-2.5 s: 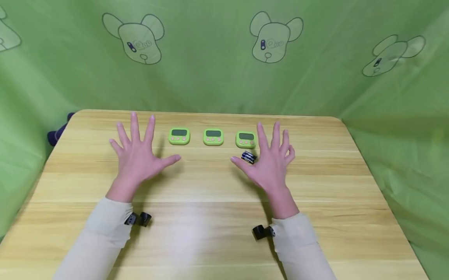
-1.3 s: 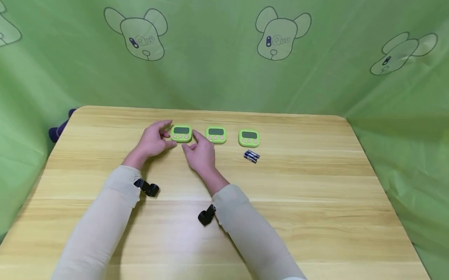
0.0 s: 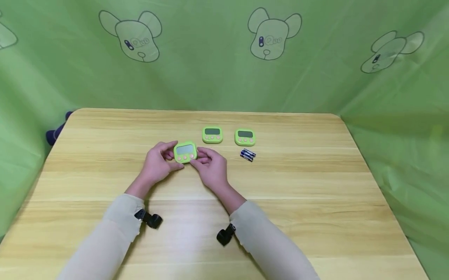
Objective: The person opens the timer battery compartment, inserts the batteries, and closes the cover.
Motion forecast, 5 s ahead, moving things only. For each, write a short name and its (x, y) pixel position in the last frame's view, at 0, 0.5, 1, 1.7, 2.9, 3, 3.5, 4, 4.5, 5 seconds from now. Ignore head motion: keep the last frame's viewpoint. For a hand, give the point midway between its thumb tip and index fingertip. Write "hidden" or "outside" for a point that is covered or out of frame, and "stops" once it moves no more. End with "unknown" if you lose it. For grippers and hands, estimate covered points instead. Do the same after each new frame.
green digital timer: (185, 152) (205, 157) (204, 153) (203, 156) (198, 153) stops
green battery cover: hidden hidden hidden (210, 155) (226, 162) (225, 165) stops
dark AAA battery: (246, 157) (246, 157) (246, 157) (246, 157) hidden hidden (246, 157) (244, 160) (240, 160) (227, 160)
left hand: (193, 153) (211, 158) (208, 153) (210, 152) (205, 151) stops
right hand: (205, 154) (224, 161) (221, 159) (219, 155) (236, 162) (237, 162) (252, 159) (254, 160) (249, 160) (236, 160)

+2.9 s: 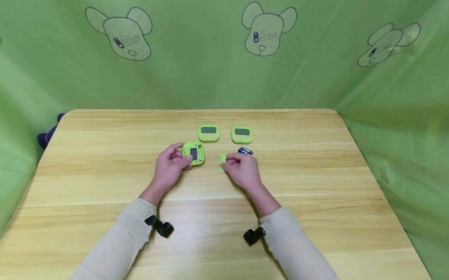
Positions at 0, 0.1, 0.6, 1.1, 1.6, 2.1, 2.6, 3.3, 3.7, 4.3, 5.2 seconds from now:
dark AAA battery: hidden hidden (243, 155) (242, 159) (237, 159) (224, 159) (212, 159) (201, 155) stops
right hand: (234, 161) (234, 161) (250, 157) (252, 159) (246, 159) (233, 159) (224, 157) (212, 157) stops

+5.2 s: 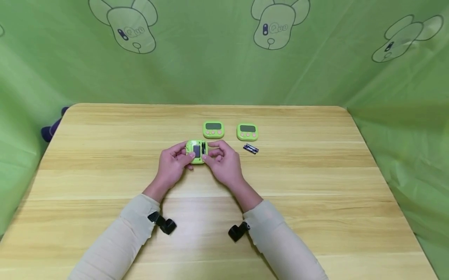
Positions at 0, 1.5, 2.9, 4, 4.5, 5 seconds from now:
green digital timer: (197, 152) (198, 152) (197, 153) (195, 144) (194, 143) (191, 140)
green battery cover: hidden (217, 157) (205, 154) hidden hidden hidden
left hand: (205, 148) (206, 148) (205, 148) (201, 143) (198, 143) (195, 143)
right hand: (216, 151) (229, 155) (217, 153) (214, 147) (214, 147) (210, 145)

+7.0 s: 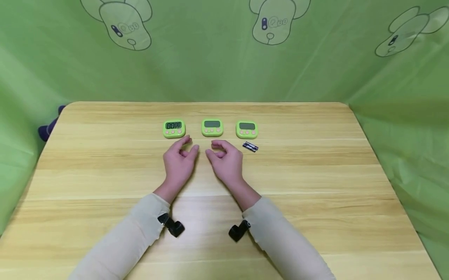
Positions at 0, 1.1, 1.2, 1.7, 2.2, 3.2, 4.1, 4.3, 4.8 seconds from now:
green digital timer: (213, 128) (210, 131) (209, 132) (206, 140) (200, 146) stops
green battery cover: hidden hidden hidden hidden hidden (212, 148) (219, 153) (219, 156) (220, 158)
left hand: (205, 141) (214, 133) (213, 134) (209, 141) stops
right hand: (220, 146) (228, 134) (227, 136) (225, 144) (220, 153) (220, 146) (229, 153) (230, 154) (251, 152)

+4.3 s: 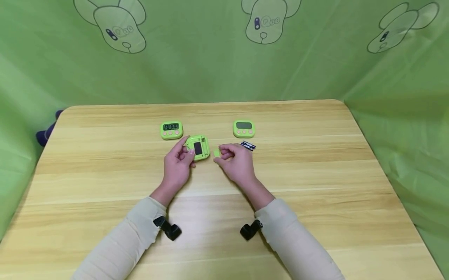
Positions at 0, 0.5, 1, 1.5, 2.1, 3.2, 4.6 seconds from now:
dark AAA battery: (248, 146) (244, 146) (244, 151) (234, 153) (211, 147) (205, 146) (206, 147)
right hand: (228, 153) (248, 151) (253, 151) (242, 151) (222, 149) (217, 148) (228, 152)

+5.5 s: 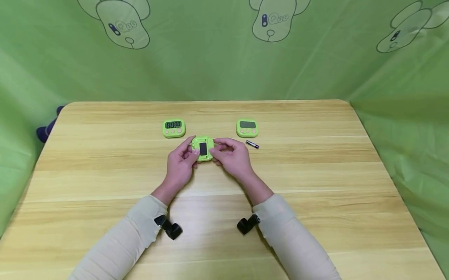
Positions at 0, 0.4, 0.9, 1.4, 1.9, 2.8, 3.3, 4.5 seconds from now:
green digital timer: (203, 149) (202, 149) (201, 148) (204, 140) (208, 138) (211, 126) stops
left hand: (208, 143) (208, 143) (208, 142) (208, 141) (211, 141) (215, 129) (215, 136) (251, 132)
right hand: (223, 146) (220, 150) (221, 147) (223, 143) (226, 140) (229, 129) (235, 144) (268, 130)

